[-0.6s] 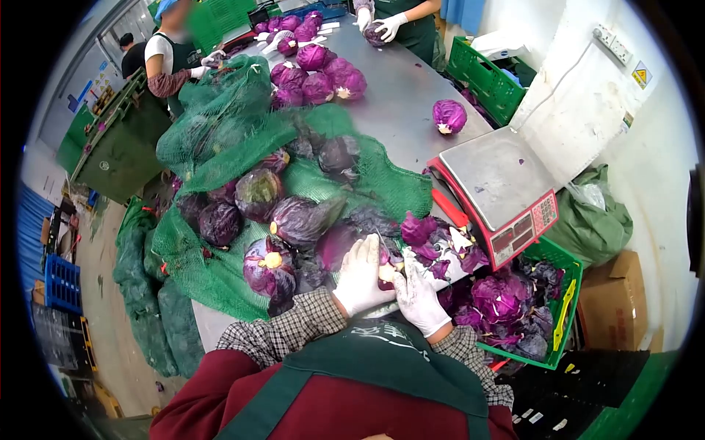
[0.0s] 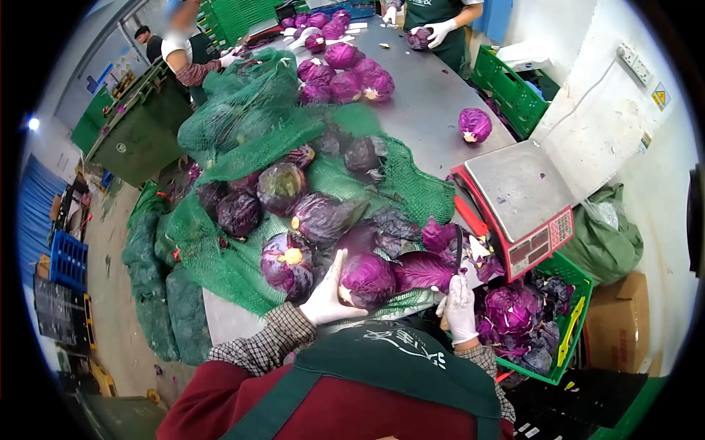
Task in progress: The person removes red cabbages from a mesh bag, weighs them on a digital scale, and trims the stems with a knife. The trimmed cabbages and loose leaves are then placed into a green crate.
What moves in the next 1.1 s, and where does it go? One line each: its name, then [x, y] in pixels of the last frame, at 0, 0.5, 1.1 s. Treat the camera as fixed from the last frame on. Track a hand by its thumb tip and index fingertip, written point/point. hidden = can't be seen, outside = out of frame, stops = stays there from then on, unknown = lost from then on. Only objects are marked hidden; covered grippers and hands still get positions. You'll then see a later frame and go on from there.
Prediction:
red cabbage: [367, 280] [380, 264] [395, 265]
knife: [457, 264] [568, 292] [423, 272]
large purple cabbage leaf: [423, 272] [523, 308] [523, 308]
left hand: [364, 309]/[345, 248] [389, 292]/[375, 231] [407, 296]/[385, 234]
right hand: [442, 299]/[449, 277] [547, 305]/[568, 291] [414, 290]/[425, 266]

